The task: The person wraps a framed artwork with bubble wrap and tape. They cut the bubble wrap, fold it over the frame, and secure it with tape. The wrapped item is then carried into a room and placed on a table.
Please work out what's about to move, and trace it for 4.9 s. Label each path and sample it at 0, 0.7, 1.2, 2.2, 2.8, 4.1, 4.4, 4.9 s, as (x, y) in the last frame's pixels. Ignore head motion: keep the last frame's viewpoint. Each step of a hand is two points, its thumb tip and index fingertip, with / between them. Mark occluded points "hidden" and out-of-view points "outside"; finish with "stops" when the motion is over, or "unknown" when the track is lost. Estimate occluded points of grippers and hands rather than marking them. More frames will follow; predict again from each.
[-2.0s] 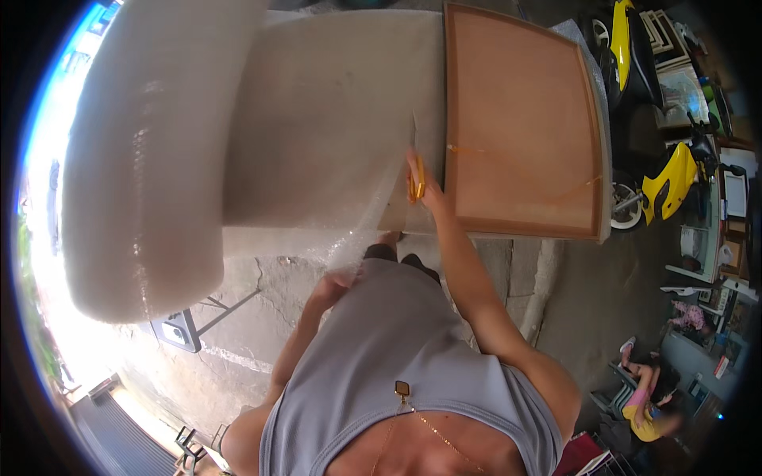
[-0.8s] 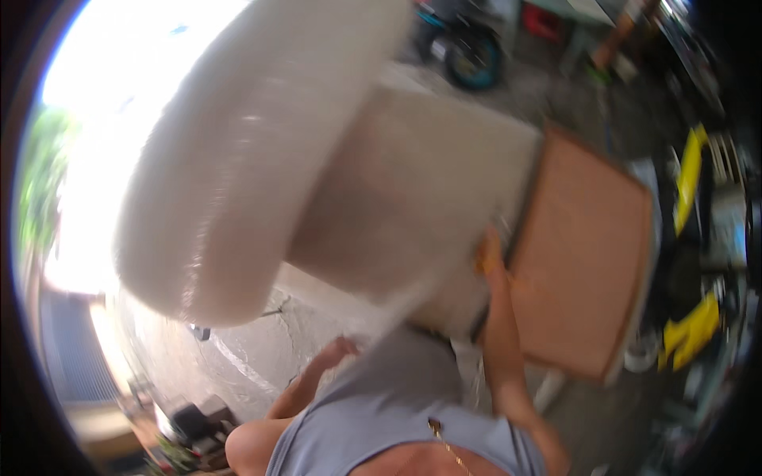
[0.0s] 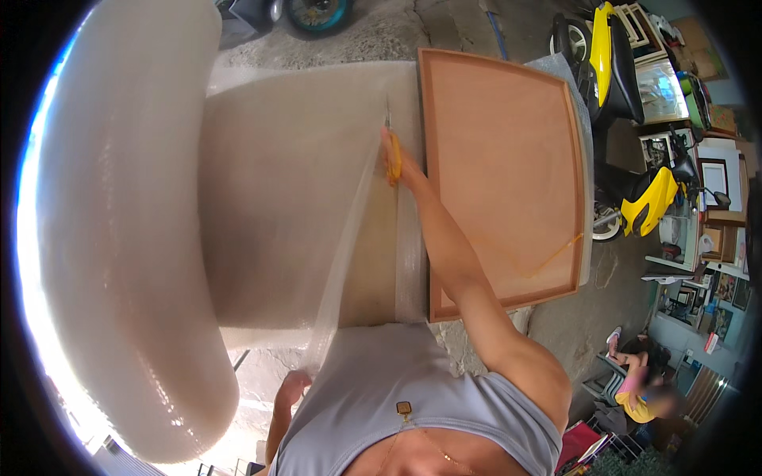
yellow-handled scissors: (392, 150) (389, 113) (390, 112) (387, 61) (396, 81) (343, 244) (338, 252) (345, 257)
sheet of bubble wrap: (375, 214) (401, 184) (397, 202) (399, 159) (411, 176) (410, 293) stops
left hand: (308, 383)/(311, 387) (331, 71)/(326, 72) (338, 74)/(335, 78) (344, 119)/(328, 102) (377, 23)/(369, 29) (308, 213)/(295, 202) (348, 280)/(330, 267) (370, 373)/(357, 369)
right hand: (384, 131)/(384, 156) (383, 98)/(382, 125) (380, 97)/(379, 127) (385, 41)/(380, 66) (389, 66)/(390, 92) (340, 255)/(348, 247) (345, 282)/(347, 264) (393, 348)/(388, 330)

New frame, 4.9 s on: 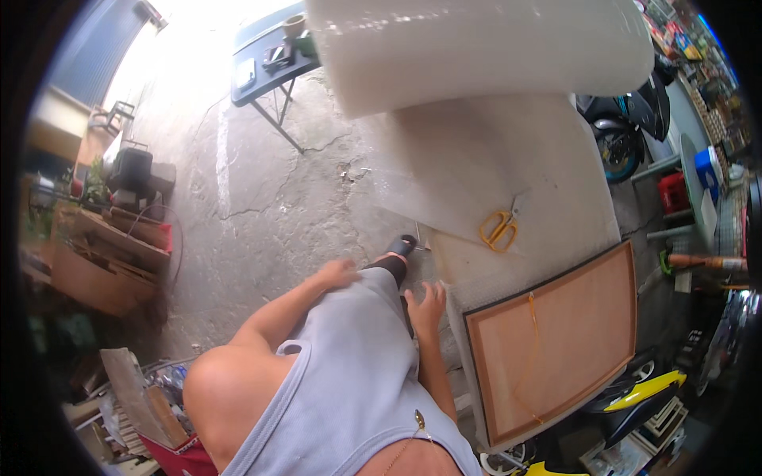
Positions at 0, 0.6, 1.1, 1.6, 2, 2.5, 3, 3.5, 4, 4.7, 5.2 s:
green tape dispenser: (306, 44) (306, 44) (306, 44) (306, 44) (306, 44) (306, 44) (306, 44) (306, 44) (306, 44) (282, 67) (412, 339)
left hand: (359, 278)/(352, 263) (250, 81)/(232, 83) (254, 68)/(240, 66) (261, 115)/(243, 110) (344, 199)/(340, 197) (424, 290)/(431, 273) (392, 263)/(391, 258) (263, 133)/(253, 131) (247, 108)/(232, 104) (266, 153)/(260, 139) (336, 213)/(339, 217)
right hand: (408, 294)/(426, 284) (389, 293)/(391, 301) (348, 259)/(351, 269) (349, 262)/(351, 268) (367, 343)/(364, 344) (406, 354)/(403, 352) (396, 371)/(393, 373) (377, 248)/(380, 252) (302, 52)/(323, 41) (268, 92)/(291, 80) (374, 341)/(403, 356)

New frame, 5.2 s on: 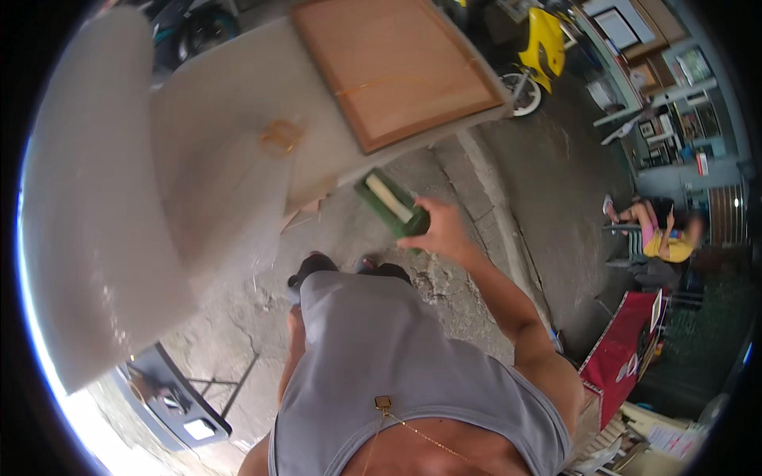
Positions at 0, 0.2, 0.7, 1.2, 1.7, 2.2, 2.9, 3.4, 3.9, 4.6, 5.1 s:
green tape dispenser: (392, 203) (425, 103) (393, 60) stops
sheet of bubble wrap: (337, 143) (337, 143) (352, 161) (379, 148) (373, 152) (378, 156) (391, 164) (378, 132) (371, 124) (365, 132) (367, 134)
left hand: (299, 307)/(302, 303) (325, 240)/(320, 233) (354, 183)/(353, 192) (377, 167)/(369, 165) (384, 181)/(373, 162) (377, 201)/(369, 203) (387, 206)/(393, 209) (364, 139)/(371, 143) (356, 135)/(362, 146) (340, 138)/(342, 150) (350, 135)/(344, 140)
right hand: (404, 241)/(414, 209) (429, 137)/(446, 116) (394, 92)/(415, 78) (381, 153)/(371, 141) (376, 150)/(375, 150) (374, 153)/(377, 146) (379, 154)/(381, 146) (383, 150)/(373, 144) (356, 128)/(363, 129) (357, 138)/(348, 131) (350, 141)/(347, 139)

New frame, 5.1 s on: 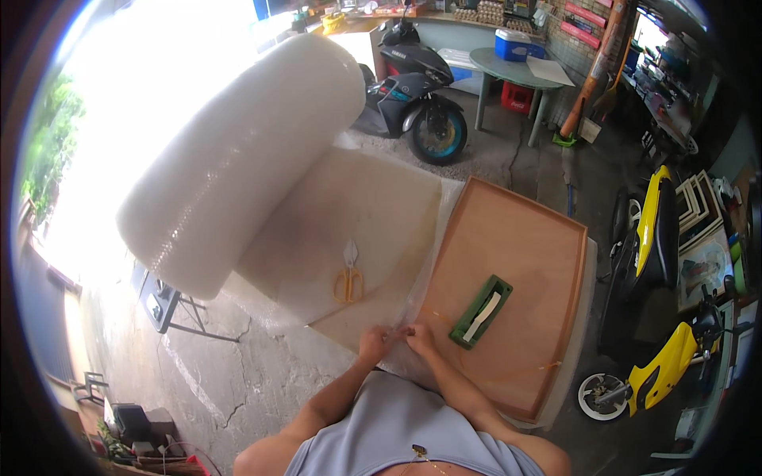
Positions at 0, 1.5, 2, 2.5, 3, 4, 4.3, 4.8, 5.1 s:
short strip of tape: hidden hidden hidden (456, 340) (442, 349) (394, 327) hidden hidden hidden
right hand: (397, 335)/(400, 331) (470, 333)/(468, 334) (473, 325)/(465, 327) (457, 337)/(454, 341) (436, 357)/(442, 352) (398, 331)/(402, 329) (400, 327)/(401, 322) stops

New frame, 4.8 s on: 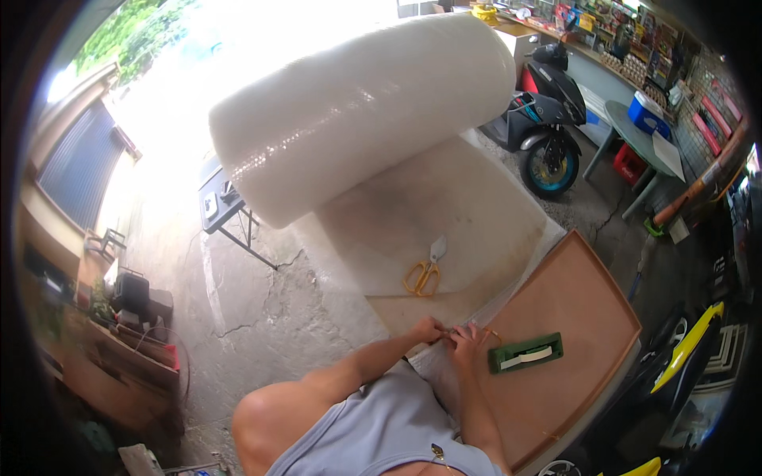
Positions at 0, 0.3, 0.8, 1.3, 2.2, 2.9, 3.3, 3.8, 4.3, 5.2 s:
sheet of bubble wrap: (437, 353) (439, 354) (447, 362) (448, 361) (451, 362) (433, 372) (431, 370) (432, 370) (430, 369) (444, 371)
short strip of tape: hidden hidden hidden hidden (500, 367) (447, 336) hidden hidden hidden hidden
left hand: (448, 334)/(441, 335) (451, 333)/(443, 334) (447, 336)/(442, 335) (448, 335)/(443, 332) (449, 336)/(444, 331) (423, 355)/(421, 354) (419, 355)/(419, 349) (422, 349)/(419, 346) (419, 350)/(417, 352) (420, 349)/(412, 346)
right hand: (446, 341)/(450, 336) (446, 339)/(454, 334) (482, 353)/(492, 356) (507, 367)/(513, 371) (495, 368)/(492, 368) (426, 353)/(427, 349) (424, 354)/(424, 349) (424, 352)/(426, 347) (423, 352)/(426, 345) (471, 401)/(478, 399)

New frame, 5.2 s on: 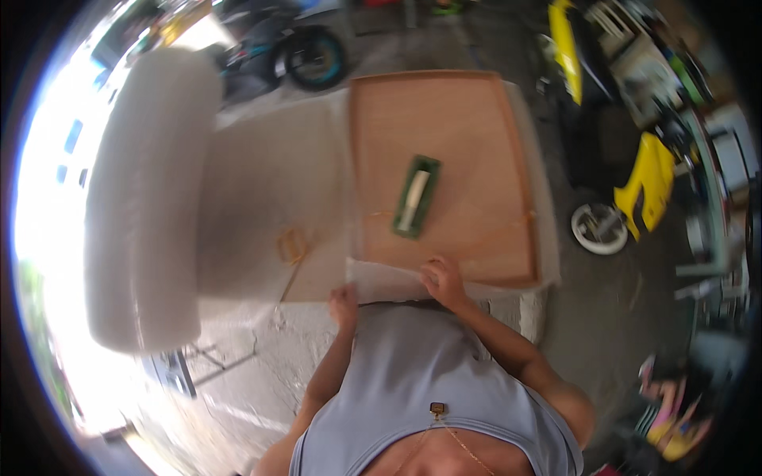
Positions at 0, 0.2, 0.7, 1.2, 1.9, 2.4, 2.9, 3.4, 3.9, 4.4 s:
green tape dispenser: (416, 196) (416, 196) (424, 195) (447, 201) stops
sheet of bubble wrap: (383, 278) (403, 281) (443, 285) (500, 295) (499, 292) (513, 296) (502, 300) (508, 310) (520, 282) (507, 276)
left hand: (353, 284)/(349, 288) (353, 281)/(347, 294) (412, 237)/(391, 215) (497, 279)/(497, 251) (506, 285)/(525, 269) (519, 282)/(517, 275) (519, 283)/(515, 274) (514, 291)/(524, 271) (519, 276)/(529, 256) (522, 261)/(519, 256)
right hand: (425, 274)/(428, 267) (484, 267)/(489, 262) (549, 276)/(558, 278) (539, 275)/(542, 278) (511, 286)/(519, 274) (523, 323)/(530, 322) (501, 315)/(507, 309) (522, 331)/(540, 318) (544, 289)/(544, 282) (532, 258)/(530, 254)

